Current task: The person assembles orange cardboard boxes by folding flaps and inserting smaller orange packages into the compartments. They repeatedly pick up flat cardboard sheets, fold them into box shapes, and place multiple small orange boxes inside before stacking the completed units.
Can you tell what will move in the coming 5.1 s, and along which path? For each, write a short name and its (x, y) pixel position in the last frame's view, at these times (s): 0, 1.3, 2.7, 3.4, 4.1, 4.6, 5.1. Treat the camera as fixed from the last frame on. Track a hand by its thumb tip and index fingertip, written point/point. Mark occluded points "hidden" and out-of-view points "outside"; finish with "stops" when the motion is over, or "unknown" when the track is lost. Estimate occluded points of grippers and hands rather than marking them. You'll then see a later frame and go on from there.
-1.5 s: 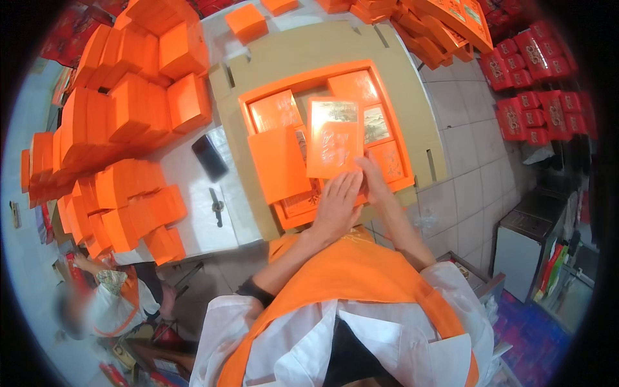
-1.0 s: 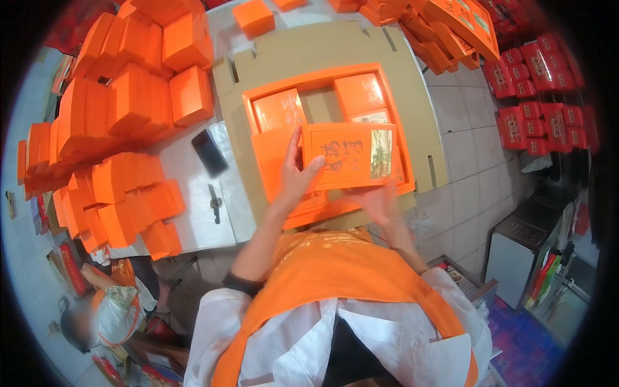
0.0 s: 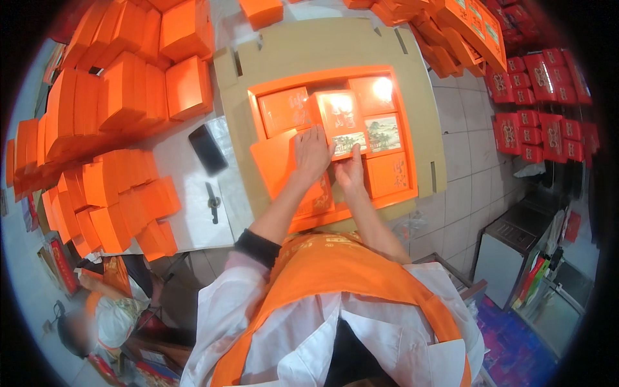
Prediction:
orange box with landscape print: (339, 123) (335, 106) stops
orange box with landscape print: (279, 164) (279, 164) (294, 179) (363, 194) (352, 220) (354, 184) (355, 175)
left hand: (333, 145)/(319, 128) (322, 118)/(316, 117) (289, 187)/(264, 173) (354, 226)/(350, 202) (345, 192)/(339, 155) (338, 193)/(330, 181) (342, 191)/(335, 181)
right hand: (357, 144)/(346, 138) (352, 127)/(352, 128) (312, 198)/(319, 176) (375, 198)/(367, 187) (376, 222)/(375, 198) (371, 198)/(368, 191) (376, 190)/(373, 180)

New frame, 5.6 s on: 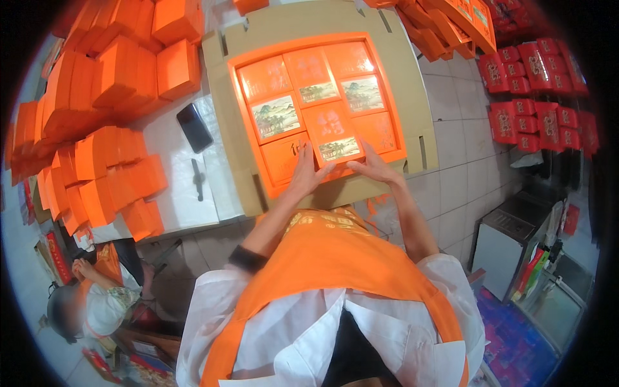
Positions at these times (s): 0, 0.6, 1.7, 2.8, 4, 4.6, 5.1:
orange box with landscape print: (311, 76) (311, 76) (401, 47) hidden hidden hidden hidden
orange box with landscape print: (332, 134) (324, 131) (402, 116) hidden hidden hidden hidden
orange gift tray filled with boxes: (319, 110) (316, 105) (403, 77) (474, 7) stops
foldable orange and brown cardboard tray sheet: (302, 19) (302, 19) (302, 19) (302, 19) (326, 96) (340, 104) (351, 114)
left hand: (332, 164)/(310, 144) (312, 161)/(304, 142) (364, 149)/(332, 136) (418, 48)/(405, 40) (229, 151)/(228, 159) (231, 150)/(226, 153) (297, 146)/(289, 147)
right hand: (348, 162)/(351, 135) (350, 154)/(349, 146) (459, 130)/(453, 123) (482, 74)/(479, 75) (423, 98)/(423, 98) (451, 111)/(445, 106) (418, 115)/(423, 96)

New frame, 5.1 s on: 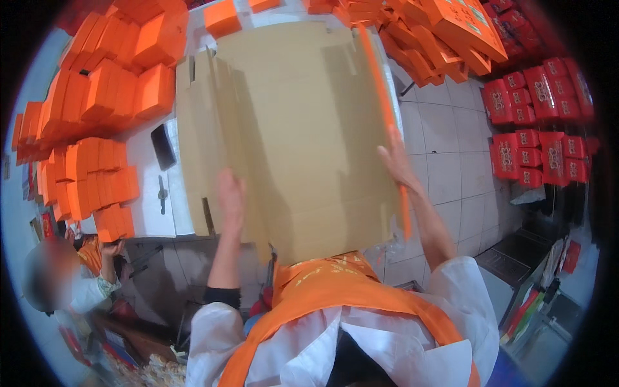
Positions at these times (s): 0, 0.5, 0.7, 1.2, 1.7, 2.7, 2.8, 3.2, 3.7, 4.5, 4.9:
foldable orange and brown cardboard tray sheet: (305, 145) (314, 151) (319, 151) (309, 165) (310, 182) (327, 150) (329, 150) (330, 148) (337, 147) (334, 126) (326, 108)
left hand: (240, 176)/(234, 177) (261, 167)/(233, 164) (274, 169)/(245, 158) (257, 184)/(250, 166) (246, 240)/(257, 220) (310, 212)/(320, 200) (307, 211)/(324, 198) (325, 204)/(354, 198) (323, 205)/(352, 198) (327, 210)/(338, 198) (317, 169)/(317, 164)
right hand: (381, 147)/(390, 126) (363, 148)/(386, 121) (380, 144)/(398, 121) (382, 147)/(386, 125) (411, 211)/(396, 203) (375, 187)/(374, 183) (373, 187)/(372, 184) (373, 189)/(372, 187) (402, 206)/(407, 199) (372, 197)/(364, 182) (371, 192)/(361, 176)

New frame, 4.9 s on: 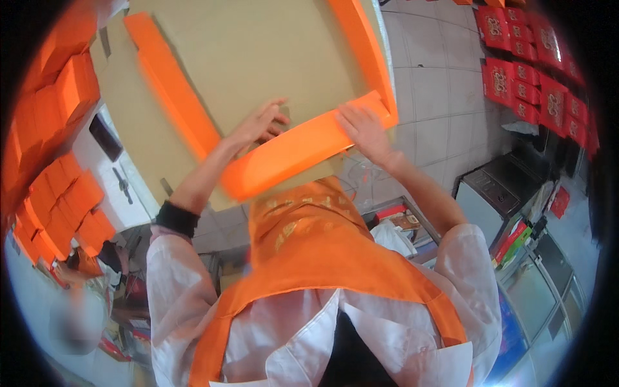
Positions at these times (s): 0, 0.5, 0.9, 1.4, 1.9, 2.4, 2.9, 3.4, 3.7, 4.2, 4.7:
foldable orange and brown cardboard tray sheet: (266, 73) (272, 65) (259, 59) (256, 87) (264, 113) (267, 116) (266, 120) (262, 120) (261, 123) (268, 125) (266, 122)
left hand: (282, 115)/(283, 104) (275, 168)/(268, 156) (243, 180)/(232, 173) (180, 143)/(166, 131) (169, 72)/(170, 77) (169, 75)/(150, 79) (168, 78)/(149, 76) (149, 91)/(153, 88) (150, 90)/(155, 88) (192, 84)/(188, 67) (160, 96)/(158, 85)
right hand: (355, 132)/(341, 115) (359, 128)/(355, 121) (368, 131)/(364, 121) (355, 70)/(366, 48) (315, 10)/(314, 19) (311, 13)/outside (315, 13)/(338, 0) outside/(334, 6) (329, 18)/(318, 18) (299, 39)/(283, 21) (330, 25)/(323, 10)

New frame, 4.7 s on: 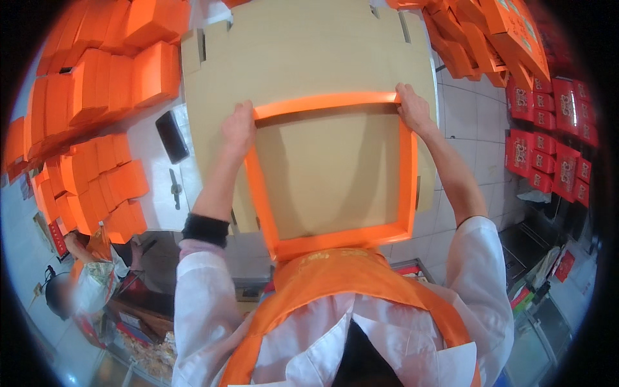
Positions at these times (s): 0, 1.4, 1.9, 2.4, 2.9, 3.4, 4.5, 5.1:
foldable orange and brown cardboard tray sheet: (332, 172) (326, 141) (319, 147) stops
small square orange box: hidden hidden hidden hidden (81, 209) (81, 209) (105, 260) (175, 161)
small square orange box: hidden hidden hidden hidden hidden (98, 203) (121, 241) (162, 210)
left hand: (245, 121)/(247, 110) (258, 205)/(258, 205) (263, 219)/(258, 215) (197, 161)/(196, 156) (85, 217)/(77, 225) (89, 222)/(104, 208) (121, 249)/(121, 236) (166, 210)/(149, 211)

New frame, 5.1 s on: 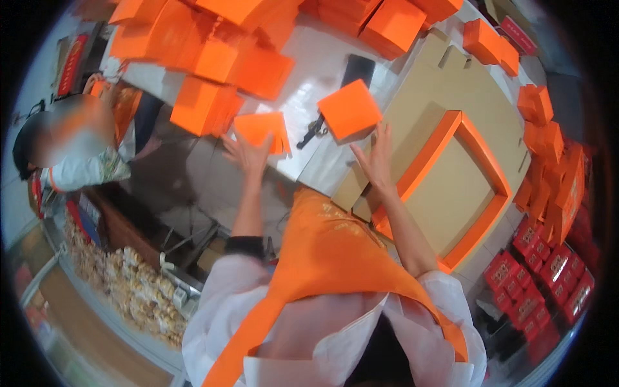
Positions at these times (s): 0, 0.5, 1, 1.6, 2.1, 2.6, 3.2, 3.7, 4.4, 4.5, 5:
foldable orange and brown cardboard tray sheet: (445, 192) (445, 192) (445, 192) (445, 192) (445, 192) (445, 192) (434, 187) stops
small square orange box: (349, 109) (339, 120) (480, 189) (480, 208) (480, 208) (480, 208) (480, 192) (468, 194) (484, 194) stops
small square orange box: (261, 133) (266, 136) (302, 138) (454, 215) (452, 236) (441, 240) (441, 240) (441, 240) (441, 240) (441, 240) (447, 246)
left hand: (274, 138)/(248, 123) (255, 160)/(260, 120) (299, 162)/(305, 138) (453, 202)/(452, 208) (449, 235)/(445, 220) (456, 211)/(467, 195) (459, 186)/(473, 184) (451, 203)/(468, 189) (470, 202)/(478, 179) (460, 208)/(464, 184) (432, 239)/(437, 219)
right hand: (357, 145)/(381, 124) (349, 126)/(366, 108) (458, 198)/(482, 194) (466, 232)/(464, 218) (455, 257)/(457, 249) (468, 240)/(480, 229) (458, 239)/(473, 235) (460, 238)/(473, 234) (459, 238)/(471, 235) (458, 238)/(470, 234) (465, 237)/(468, 231)

